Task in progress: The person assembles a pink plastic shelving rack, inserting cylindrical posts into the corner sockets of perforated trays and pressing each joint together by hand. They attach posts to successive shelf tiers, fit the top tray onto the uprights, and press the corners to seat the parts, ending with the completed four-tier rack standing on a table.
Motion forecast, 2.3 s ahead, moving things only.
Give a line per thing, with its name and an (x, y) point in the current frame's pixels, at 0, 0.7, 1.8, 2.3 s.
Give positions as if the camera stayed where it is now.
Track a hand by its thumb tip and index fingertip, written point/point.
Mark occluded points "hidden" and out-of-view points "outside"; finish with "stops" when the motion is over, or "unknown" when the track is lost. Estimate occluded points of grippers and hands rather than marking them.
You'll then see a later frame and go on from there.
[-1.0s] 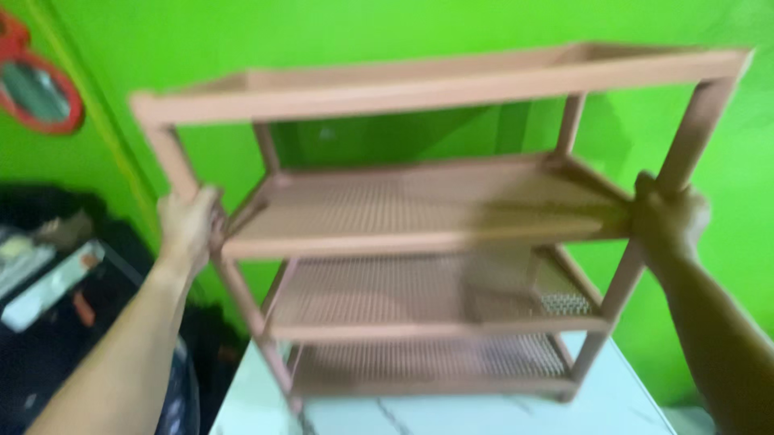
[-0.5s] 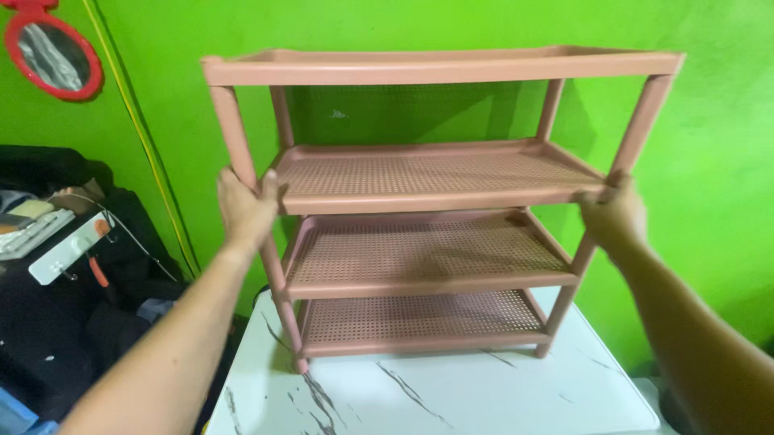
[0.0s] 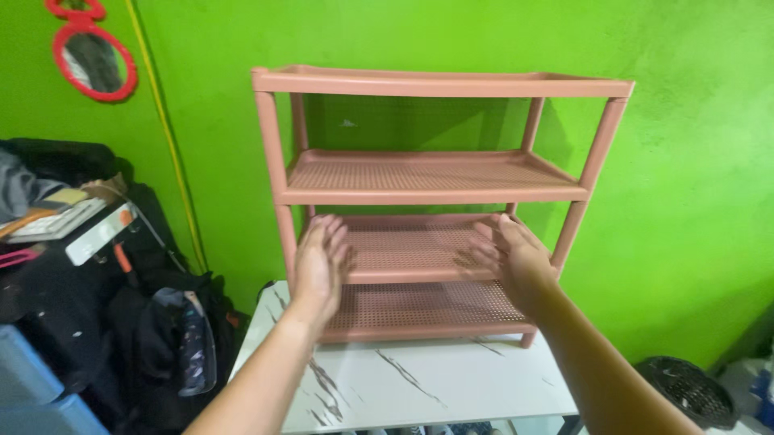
left hand: (320, 224)/(330, 213) (355, 180)/(391, 134) (389, 138)/(409, 115) (451, 176)/(420, 128)
right hand: (504, 219)/(491, 217) (589, 163)/(532, 133) (589, 145)/(529, 135) (486, 203)/(503, 153)

